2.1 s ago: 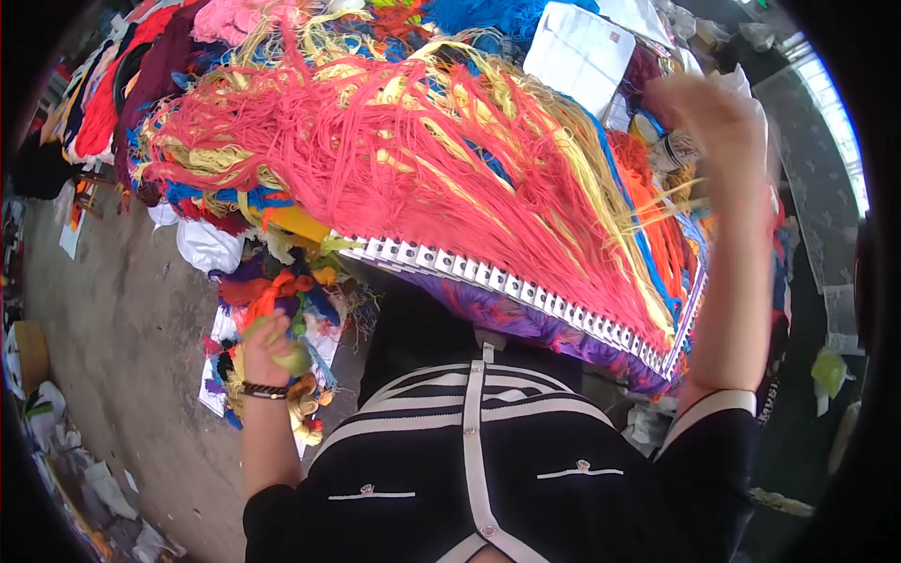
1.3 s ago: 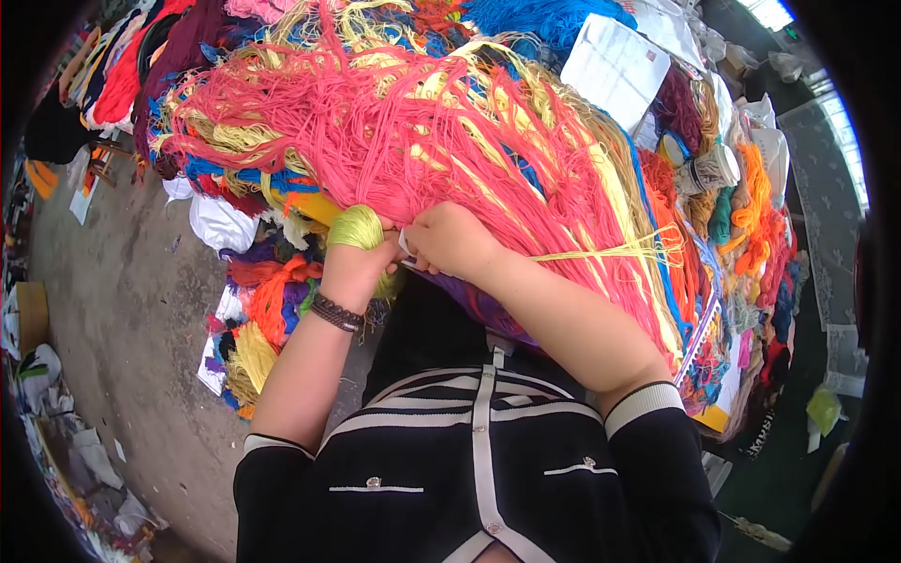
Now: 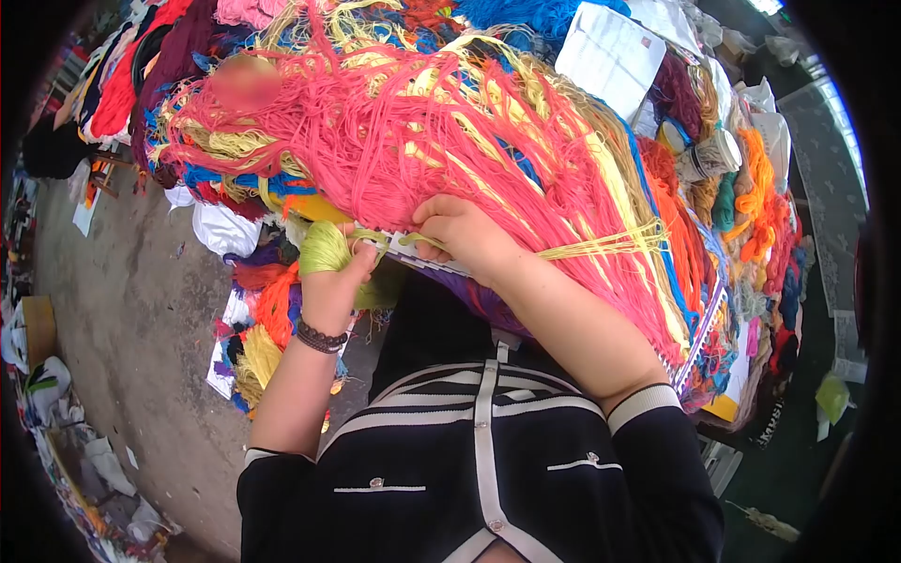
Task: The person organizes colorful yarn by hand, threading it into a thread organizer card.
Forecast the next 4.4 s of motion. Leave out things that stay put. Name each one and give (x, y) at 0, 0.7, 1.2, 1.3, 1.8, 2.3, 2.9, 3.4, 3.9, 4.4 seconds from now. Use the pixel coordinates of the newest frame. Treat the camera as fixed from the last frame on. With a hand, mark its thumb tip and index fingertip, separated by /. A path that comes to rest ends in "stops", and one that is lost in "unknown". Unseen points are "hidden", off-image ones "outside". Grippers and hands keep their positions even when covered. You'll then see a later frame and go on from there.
lime green yarn skein: (325, 249) (320, 274) (283, 247) (247, 246) (331, 297) (359, 303) (363, 304) (308, 327) (331, 268) (369, 232)
white thread organizer card: (405, 245) (399, 245) (391, 245) (391, 244) (539, 295) (539, 295) (539, 295) (539, 295) (412, 250) (420, 247)
lime green yarn strand: (591, 246) (580, 251) (349, 229) (306, 227) (360, 241) hidden hidden hidden hidden hidden
lime green yarn strand: hidden hidden hidden hidden hidden hidden hidden (641, 226) (600, 248) (596, 244)
left hand: (363, 250)/(355, 229) (330, 264)/(343, 227) (259, 205)/(265, 183) (193, 216)/(198, 187) (376, 306)/(384, 256) (394, 309)/(409, 267) (398, 308)/(411, 267) (269, 317)/(267, 299) (377, 253)/(391, 244) (414, 243)/(408, 230)
right hand: (423, 227)/(414, 221) (420, 235)/(412, 227) (414, 241)/(410, 230) (416, 244)/(412, 231) (389, 304)/(385, 311) (408, 303)/(400, 310) (407, 302)/(402, 308) (829, 137)/(819, 144) (430, 246)/(438, 252) (425, 236)/(431, 254)

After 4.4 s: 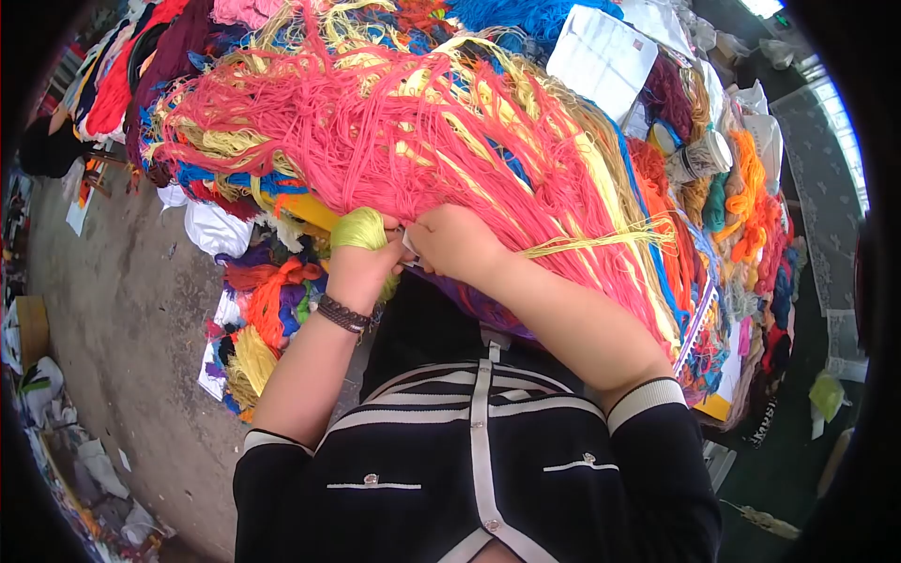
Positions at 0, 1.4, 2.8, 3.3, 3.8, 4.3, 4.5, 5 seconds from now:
lime green yarn skein: (359, 231) (279, 275) (358, 301) (356, 309) (280, 329) (300, 380) (301, 378) (290, 333)
white thread organizer card: (410, 245) (533, 291) stops
lime green yarn strand: (584, 242) (311, 231) hidden hidden hidden hidden hidden hidden
left hand: (403, 242)/(398, 229) (301, 268)/(310, 248) (389, 308)/(404, 267) (345, 284)/(369, 277) (256, 309)/(269, 297) (303, 351)/(320, 342) (307, 355)/(324, 346) (328, 327)/(339, 292)
right hand: (414, 234)/(421, 252) (404, 265)/(404, 264) (406, 303)/(402, 310) (483, 264)/(463, 262) (722, 169)/(711, 174) (513, 184)/(522, 199) (532, 156)/(539, 177) (652, 144)/(646, 131)

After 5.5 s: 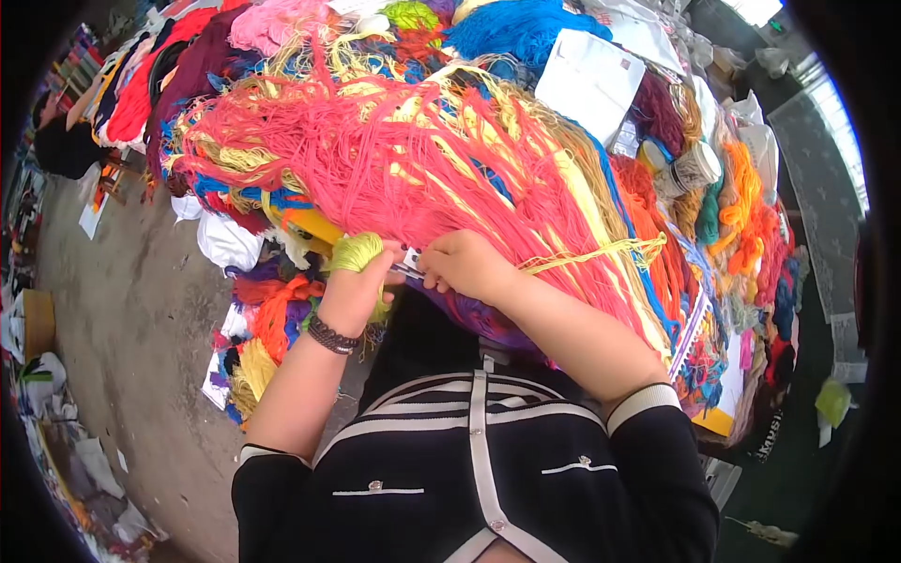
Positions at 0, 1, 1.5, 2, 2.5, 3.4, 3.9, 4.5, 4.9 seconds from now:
lime green yarn skein: (356, 255) (358, 249) (317, 243) (305, 284) (360, 303) (352, 318) (332, 296) (385, 252) (372, 249)
white thread organizer card: (410, 260) (420, 263) (409, 257) (518, 299) (518, 299) (518, 299) (518, 299) (435, 262) (436, 261)
lime green yarn strand: (584, 255) (583, 256) (390, 248) (320, 236) hidden hidden hidden hidden hidden
lime green yarn strand: hidden hidden hidden hidden hidden (489, 282) (653, 247) (598, 262) (594, 263)
left hand: (388, 254)/(396, 248) (397, 248)/(396, 229) (343, 244)/(343, 217) (339, 284)/(348, 264) (394, 318)/(406, 276) (317, 309)/(326, 288) (354, 291)/(368, 275) (425, 258)/(423, 247) (414, 259)/(409, 242)
right hand: (425, 259)/(423, 272) (436, 251)/(428, 246) (430, 252)/(427, 247) (407, 281)/(405, 282) (402, 305)/(393, 309) (611, 216)/(601, 236) (507, 246)/(504, 244) (442, 257)/(443, 273) (451, 258)/(446, 257)

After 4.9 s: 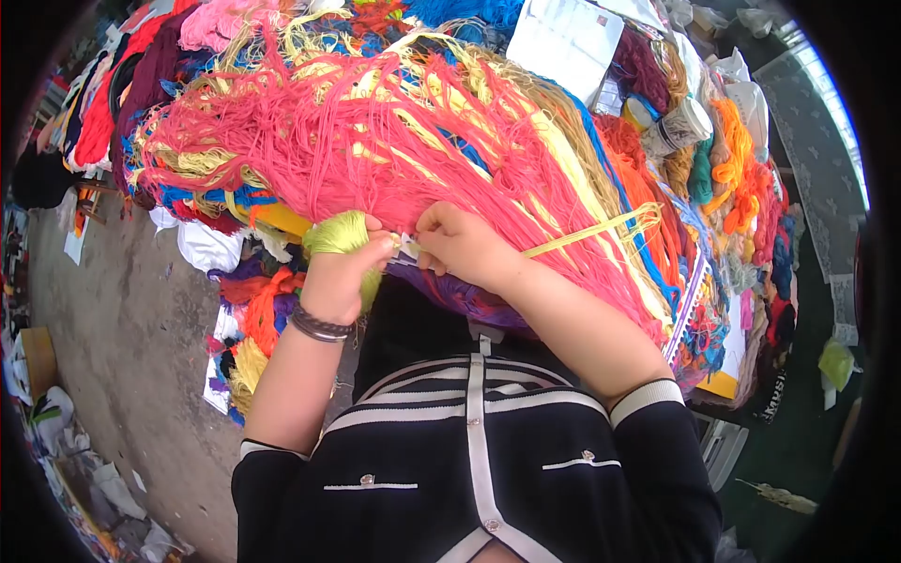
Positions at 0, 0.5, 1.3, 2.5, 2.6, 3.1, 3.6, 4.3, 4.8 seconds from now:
lime green yarn skein: (339, 239) (363, 240) (322, 299) (337, 311) (330, 316) (319, 291) (373, 241) (369, 242) (293, 255)
white thread organizer card: (407, 246) (421, 258) (511, 295) (511, 295) (511, 295) (511, 295) (432, 255) (441, 259) (422, 252)
lime green yarn strand: (584, 234) (583, 236) (342, 243) hidden hidden hidden hidden hidden hidden
lime green yarn strand: hidden hidden hidden (410, 303) (468, 297) (667, 233) (603, 243) (605, 242) (371, 236)
left hand: (385, 245)/(378, 227) (399, 240)/(401, 218) (360, 310)/(373, 261) (352, 306)/(363, 279) (291, 305)/(298, 277) (348, 282)/(362, 260) (414, 246)/(411, 230) (412, 245)/(410, 225) (269, 208)/(281, 187)
right hand: (426, 239)/(421, 238) (430, 237)/(423, 229) (373, 303)/(368, 310) (451, 264)/(433, 267) (611, 218)/(577, 219) (496, 241)/(499, 242) (439, 243)/(439, 261) (449, 241)/(443, 237) (446, 244)/(440, 235)

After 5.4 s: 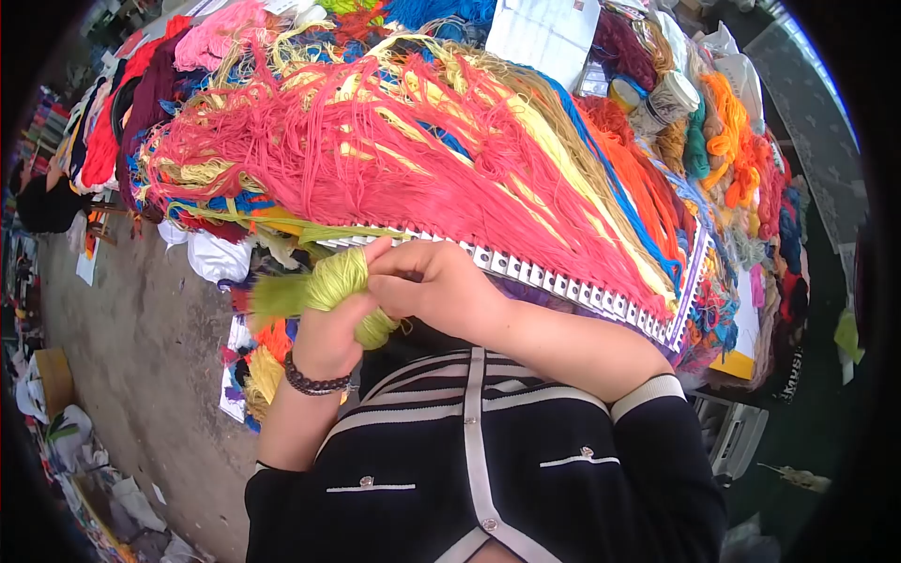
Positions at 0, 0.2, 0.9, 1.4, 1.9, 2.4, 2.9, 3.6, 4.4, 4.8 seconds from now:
lime green yarn skein: (335, 286) (343, 289) (351, 291) (339, 301) (316, 285) (375, 230) (379, 234) (357, 241) (279, 248) (332, 283)
white thread organizer card: (514, 267) (514, 267) (514, 267) (514, 267) (514, 267) (428, 244) (432, 244) (431, 244) (419, 245) (536, 274)
lime green yarn strand: hidden hidden hidden (459, 251) (688, 199) (606, 228) (606, 227) (603, 230) (354, 227) (339, 228)
left hand: (377, 293)/(386, 246) (379, 299)/(391, 254) (382, 296)/(394, 253) (310, 296)/(316, 271) (338, 276)/(353, 260) (407, 239)/(405, 234) (419, 245)/(415, 227) (404, 240)/(394, 222) (252, 211)/(257, 188) (356, 287)/(370, 258)
right hand: (380, 290)/(376, 291) (389, 284)/(379, 290) (393, 289)/(389, 294) (575, 197)/(556, 204) (545, 196)/(543, 192) (435, 237)/(439, 257) (434, 237)/(441, 255) (448, 237)/(442, 236) (442, 243)/(437, 231) (415, 267)/(411, 269)

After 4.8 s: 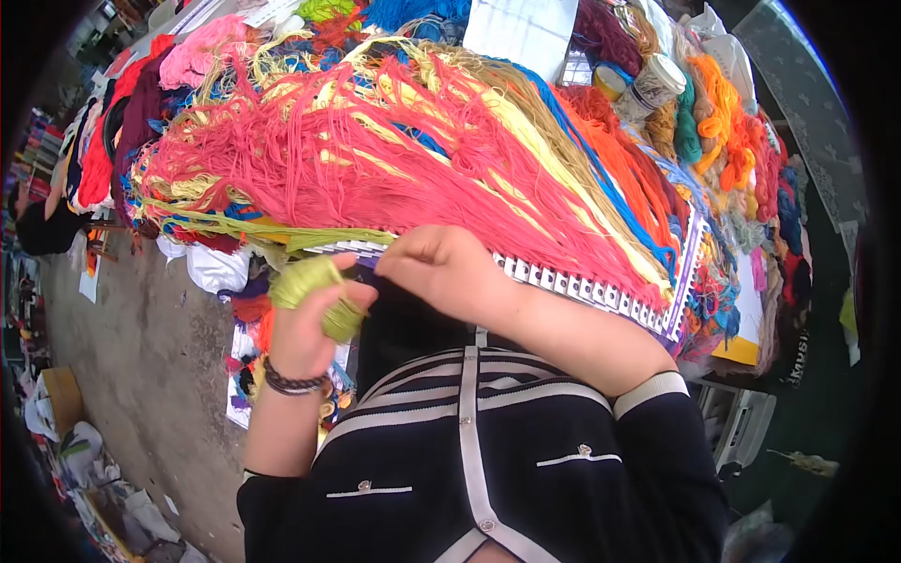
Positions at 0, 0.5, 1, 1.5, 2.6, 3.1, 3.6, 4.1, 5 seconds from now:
lime green yarn skein: (313, 289) (345, 294) (347, 297) (348, 303) (372, 239) (371, 239) (360, 242) (352, 247) (385, 238)
white thread organizer card: (518, 269) (518, 269) (518, 269) (518, 269) (425, 247) (422, 247) (425, 248) (422, 251) (452, 253)
lime green yarn strand: hidden hidden hidden (392, 285) (620, 240) (616, 239) stops
left hand: (336, 291)/(349, 262) (376, 301)/(389, 258) (382, 297)/(389, 261) (378, 299)/(387, 268) (415, 244)/(408, 232) (412, 244)/(407, 229) (399, 236)/(393, 219) (393, 238)/(390, 224) (422, 249)/(427, 216)
right hand: (391, 269)/(388, 271) (394, 289)/(386, 299) (394, 290)/(387, 296) (401, 286)/(397, 290) (431, 244)/(432, 258) (432, 239)/(432, 255) (441, 240)/(436, 235) (446, 237)/(438, 235) (450, 224)/(443, 221)

